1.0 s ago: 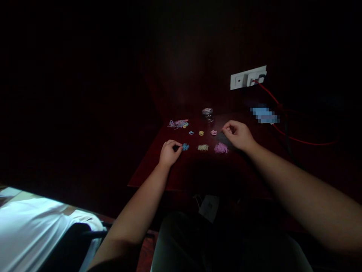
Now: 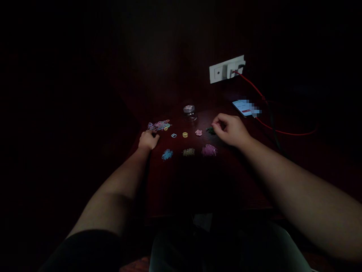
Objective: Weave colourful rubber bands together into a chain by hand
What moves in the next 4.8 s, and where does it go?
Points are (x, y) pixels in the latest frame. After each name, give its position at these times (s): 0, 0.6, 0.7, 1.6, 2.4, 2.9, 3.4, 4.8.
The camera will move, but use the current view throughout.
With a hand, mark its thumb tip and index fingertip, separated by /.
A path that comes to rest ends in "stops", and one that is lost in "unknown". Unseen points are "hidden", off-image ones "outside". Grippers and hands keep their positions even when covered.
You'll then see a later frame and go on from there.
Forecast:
purple rubber band: hidden (165, 124) (175, 120) (204, 129) stops
right hand: (214, 126)/(215, 128) (212, 127)/(212, 128) (210, 129)/(209, 126) (208, 131)/(207, 132) (206, 133)/(207, 135) (205, 135)/(205, 130) (207, 133)/(207, 133) (208, 131)/(209, 133)

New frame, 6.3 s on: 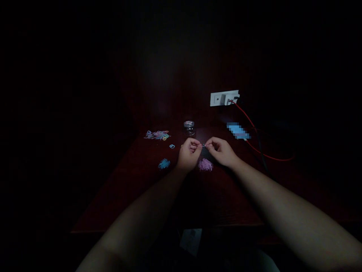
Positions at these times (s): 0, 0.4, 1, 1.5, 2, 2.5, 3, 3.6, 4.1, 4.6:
purple rubber band: (204, 146) (205, 146) (204, 147) (205, 147) (207, 154) (205, 159) hidden hidden hidden hidden
left hand: (201, 146)/(199, 144) (205, 149)/(202, 146) (205, 152)/(202, 147) (204, 151)/(201, 147) (199, 152)/(199, 146) (197, 149)/(197, 145) (151, 141)/(152, 140) (160, 143)/(160, 139) (158, 141)/(159, 138) (155, 139)/(155, 138)
right hand: (206, 147)/(206, 148) (206, 146)/(206, 148) (206, 149)/(206, 150) (205, 147)/(207, 147) (207, 155)/(208, 156) (209, 160)/(206, 160) (211, 153)/(207, 153) (211, 151)/(207, 151) stops

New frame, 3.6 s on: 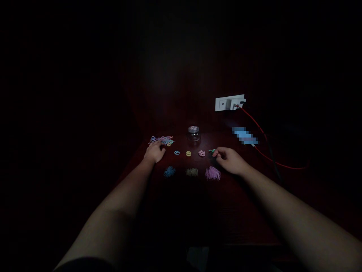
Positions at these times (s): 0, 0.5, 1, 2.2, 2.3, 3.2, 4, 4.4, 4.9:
blue rubber band: hidden hidden hidden (159, 143) (160, 143) (157, 144) (206, 154) (206, 159) (205, 158)
left hand: (165, 149)/(165, 145) (163, 147)/(163, 144) (160, 145)/(159, 144) (159, 145)/(159, 144) (159, 145)/(159, 144) (158, 145)/(157, 142) (206, 157)/(204, 148) (206, 160)/(203, 154) (203, 159)/(200, 153)
right hand: (217, 158)/(214, 158) (218, 157)/(214, 157) (218, 157)/(214, 157) (216, 158)/(212, 158) (216, 158)/(212, 158) (216, 158)/(212, 158) (207, 160)/(206, 157) (207, 163)/(207, 162) (208, 161)/(209, 163)

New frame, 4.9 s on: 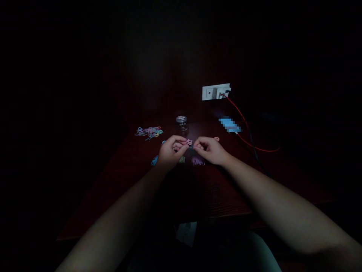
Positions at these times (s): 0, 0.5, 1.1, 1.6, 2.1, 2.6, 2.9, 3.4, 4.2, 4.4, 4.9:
left hand: (189, 146)/(186, 141) (189, 150)/(190, 147) (189, 149)/(190, 149) (190, 152)/(192, 146) (190, 152)/(192, 147) (190, 150)/(191, 148) stops

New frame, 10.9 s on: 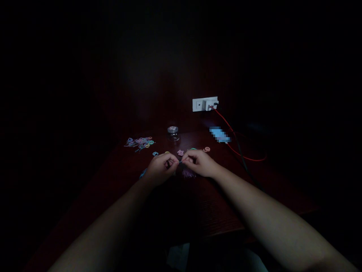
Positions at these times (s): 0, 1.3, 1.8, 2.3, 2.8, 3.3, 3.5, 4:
blue rubber band: (180, 162) (181, 164) (179, 161) (167, 158) (143, 168) (147, 174) hidden hidden
left hand: (177, 163)/(177, 165) (177, 164)/(177, 166) (174, 163)/(174, 165) (166, 159)/(166, 160) (143, 167)/(143, 168) (142, 176)/(144, 176) (134, 167)/(137, 167) (136, 153)/(134, 152)
right hand: (183, 162)/(184, 165) (182, 165)/(183, 165) (184, 161)/(185, 161) (187, 157)/(189, 158) (189, 155)/(191, 156) (190, 155)/(192, 156) (190, 155)/(191, 157) (188, 157)/(190, 159)

